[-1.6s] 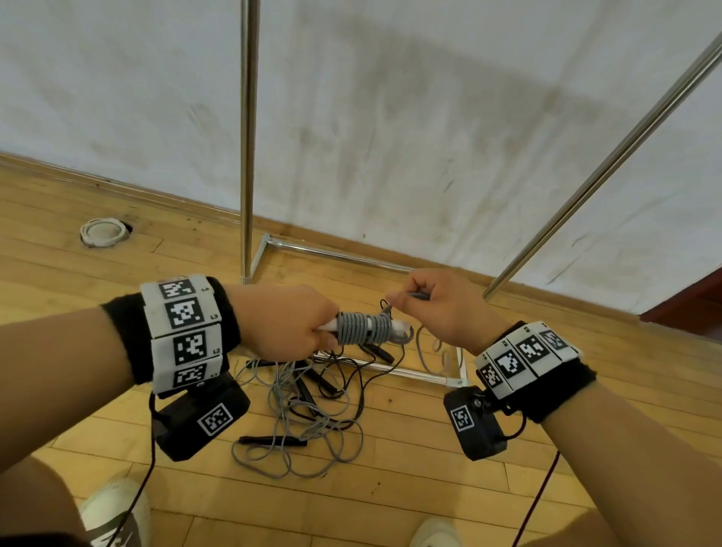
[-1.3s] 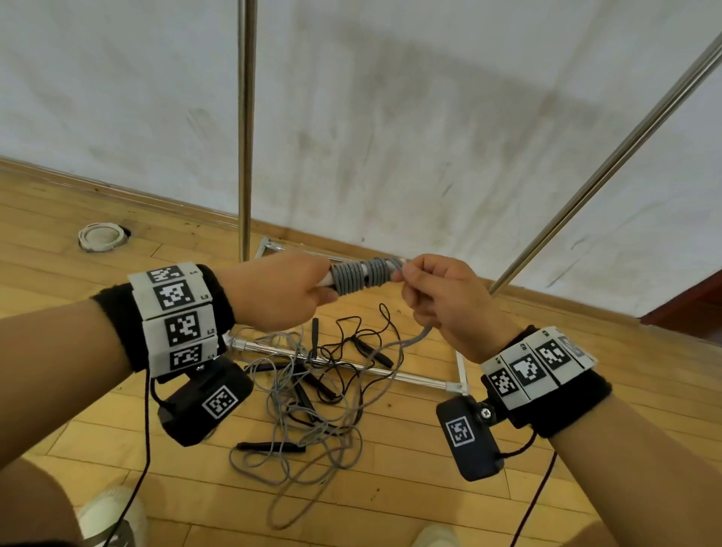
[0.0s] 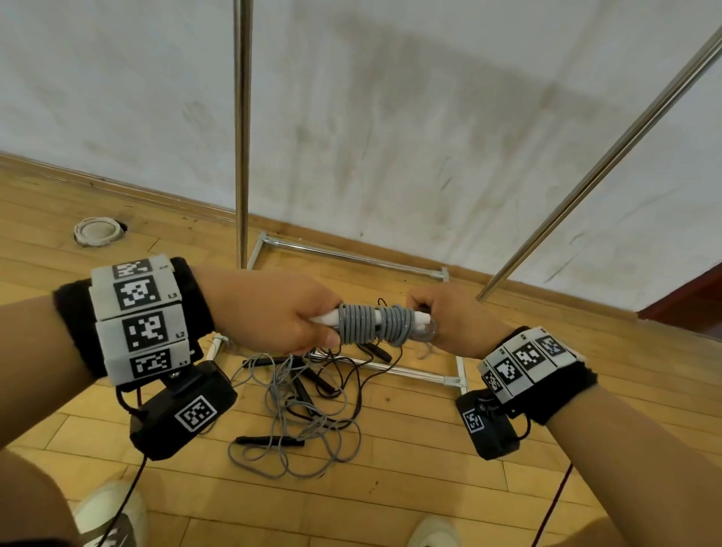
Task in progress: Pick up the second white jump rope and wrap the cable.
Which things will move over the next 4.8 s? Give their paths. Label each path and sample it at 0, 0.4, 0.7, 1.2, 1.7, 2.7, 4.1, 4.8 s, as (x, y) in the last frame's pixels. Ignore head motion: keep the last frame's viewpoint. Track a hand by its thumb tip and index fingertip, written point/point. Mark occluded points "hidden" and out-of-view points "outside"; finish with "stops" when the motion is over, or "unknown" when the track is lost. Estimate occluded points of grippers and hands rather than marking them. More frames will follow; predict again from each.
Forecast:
white jump rope with grey cable: (370, 324) (361, 327) (363, 281) (372, 256) (366, 289) (352, 283) (371, 306) (359, 326)
left hand: (344, 334)/(325, 338) (337, 340)/(321, 337) (343, 296)/(329, 298) (351, 278)/(339, 287) (342, 308)/(329, 313) (330, 297)/(317, 298) (344, 322)/(332, 327) (333, 336)/(313, 339)
right hand: (399, 333)/(413, 329) (392, 303)/(397, 314) (402, 274)/(389, 285) (399, 269)/(376, 300) (376, 306)/(374, 324) (380, 277)/(378, 281) (380, 318)/(381, 326) (377, 266)/(384, 296)

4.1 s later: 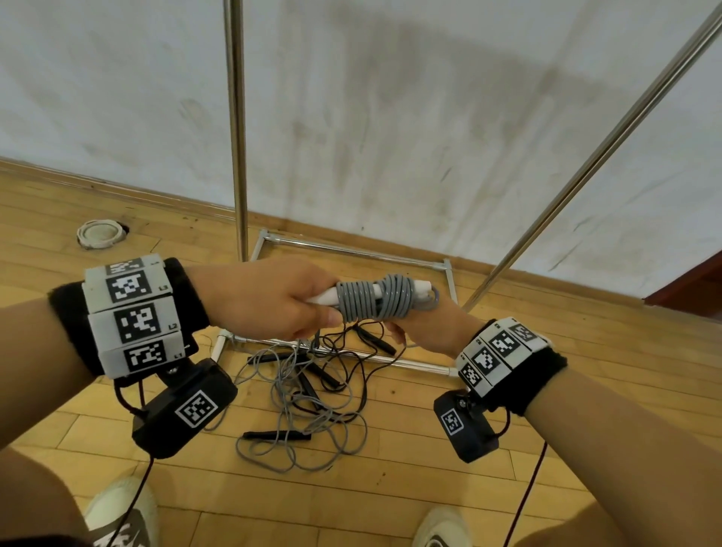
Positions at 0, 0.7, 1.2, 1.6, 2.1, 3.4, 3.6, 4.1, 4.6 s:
white jump rope with grey cable: (370, 298) (359, 319) (349, 243) (360, 245) (353, 278) (333, 260) stops
left hand: (343, 314)/(331, 319) (333, 329)/(314, 333) (332, 264)/(319, 274) (339, 271)/(331, 282) (354, 255)/(309, 318) (366, 265)/(342, 279) (364, 253)/(340, 279) (362, 260)/(334, 270) (359, 256)/(332, 270)
right hand: (381, 310)/(381, 318) (375, 258)/(383, 287) (370, 273)/(362, 269) (373, 274)/(353, 280) (350, 300)/(345, 251) (391, 258)/(381, 252) (402, 241)/(392, 238) (366, 247)/(367, 241) (363, 250)/(365, 245)

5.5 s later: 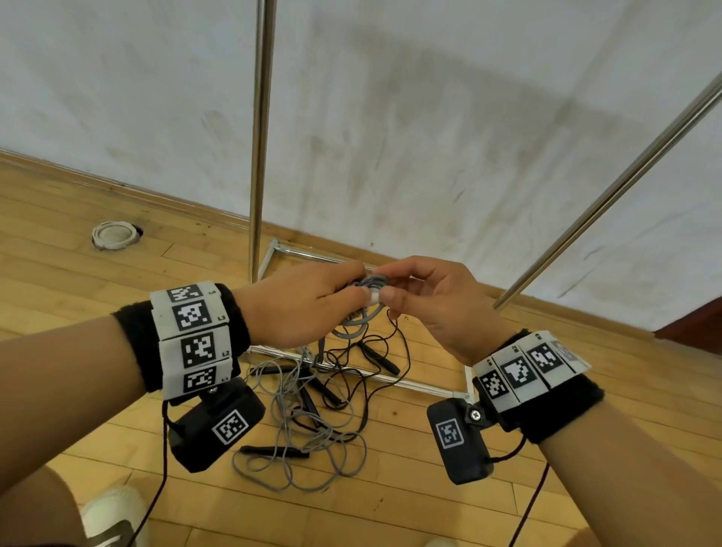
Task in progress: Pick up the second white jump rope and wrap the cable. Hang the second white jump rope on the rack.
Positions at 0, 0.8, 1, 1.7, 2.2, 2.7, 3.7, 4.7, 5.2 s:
white jump rope with grey cable: (368, 289) (362, 305) (358, 294) (345, 283) (336, 262) (332, 317) (344, 284) outside outside
left hand: (378, 287)/(361, 304) (386, 320)/(368, 303) (394, 322)/(358, 299) (360, 300)/(349, 296) (363, 256)/(359, 267) (354, 285)/(371, 286) (377, 217)/(404, 213) outside outside
right hand: (380, 292)/(375, 273) (380, 281)/(377, 286) (401, 256)/(397, 262) (422, 249)/(419, 253) (438, 240)/(435, 242) (435, 239)/(432, 243) (435, 239)/(430, 235) outside outside

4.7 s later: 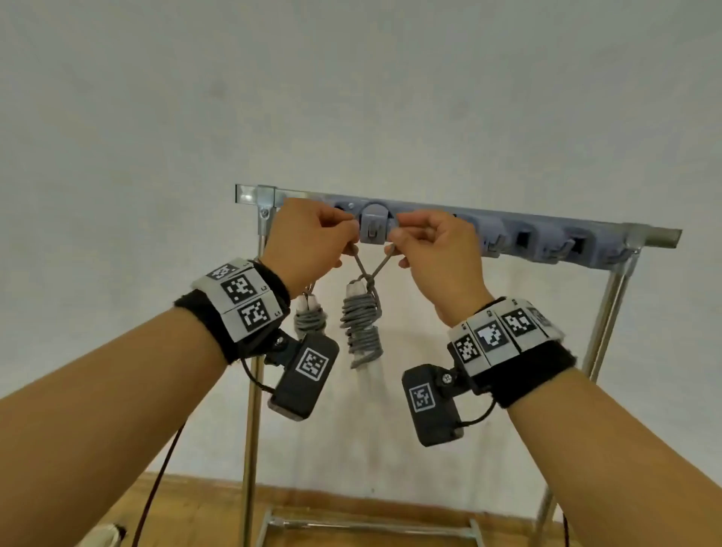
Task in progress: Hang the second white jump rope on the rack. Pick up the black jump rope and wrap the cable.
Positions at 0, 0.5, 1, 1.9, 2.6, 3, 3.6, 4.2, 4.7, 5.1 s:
white jump rope with grey cable: (361, 321) (371, 333) (358, 339) stops
left hand: (351, 226)/(361, 233) (362, 266)/(358, 256) outside/(373, 546) outside outside outside outside outside outside outside
right hand: (393, 230)/(396, 220) (385, 269)/(389, 249) outside/(412, 535) outside outside outside outside outside outside outside

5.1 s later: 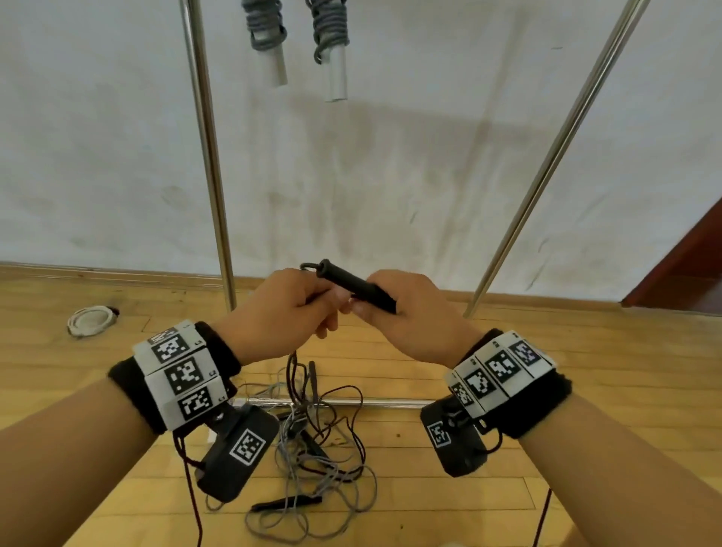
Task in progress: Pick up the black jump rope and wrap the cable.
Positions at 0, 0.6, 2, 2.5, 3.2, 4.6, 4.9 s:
black jump rope: (345, 284) (356, 298) (349, 334) (331, 313) (334, 320) (335, 314) (338, 324)
left hand: (343, 286)/(344, 314) (289, 308)/(288, 327) (312, 325)/(305, 343) (329, 323)/(319, 339) (313, 320)/(315, 338) (337, 314)/(344, 326) (336, 340)/(340, 341)
right hand: (353, 302)/(359, 308) (377, 283)/(389, 296) (392, 294)/(383, 288) (340, 308)/(356, 318) (381, 303)/(375, 297) (347, 306)/(348, 314) (349, 308)/(366, 317)

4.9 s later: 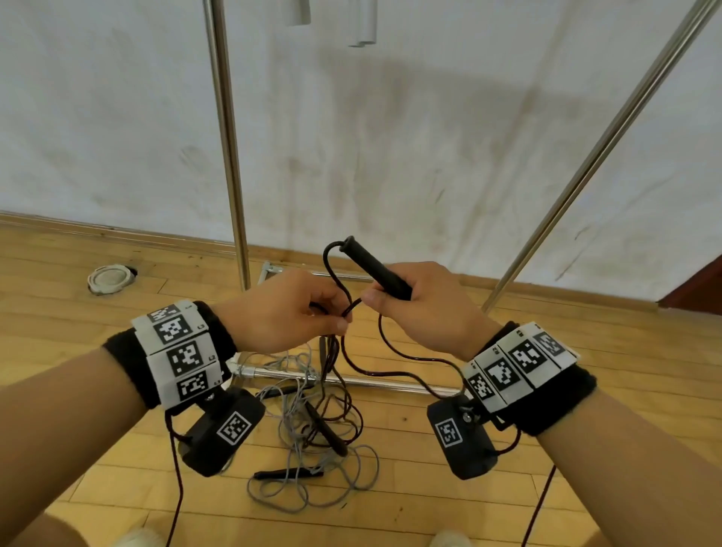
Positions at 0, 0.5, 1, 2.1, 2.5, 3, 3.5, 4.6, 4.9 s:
black jump rope: (350, 307) (348, 311) (349, 298) (338, 291) (340, 278) (337, 294) (375, 284) (337, 290) (325, 287)
left hand: (347, 324)/(351, 326) (343, 341)/(323, 349) (322, 324)/(325, 332) (317, 311)/(320, 320) (329, 274)/(327, 288) (326, 316)/(330, 318) (324, 291)/(327, 303) (307, 278)/(313, 286) (329, 287)/(329, 296)
right hand: (363, 290)/(382, 302) (384, 262)/(395, 279) (422, 244)/(432, 264) (408, 238)/(420, 256) (367, 248)/(366, 253) (372, 260)/(387, 280) (431, 244)/(425, 238) (382, 249)/(379, 240) (334, 280)/(342, 286)

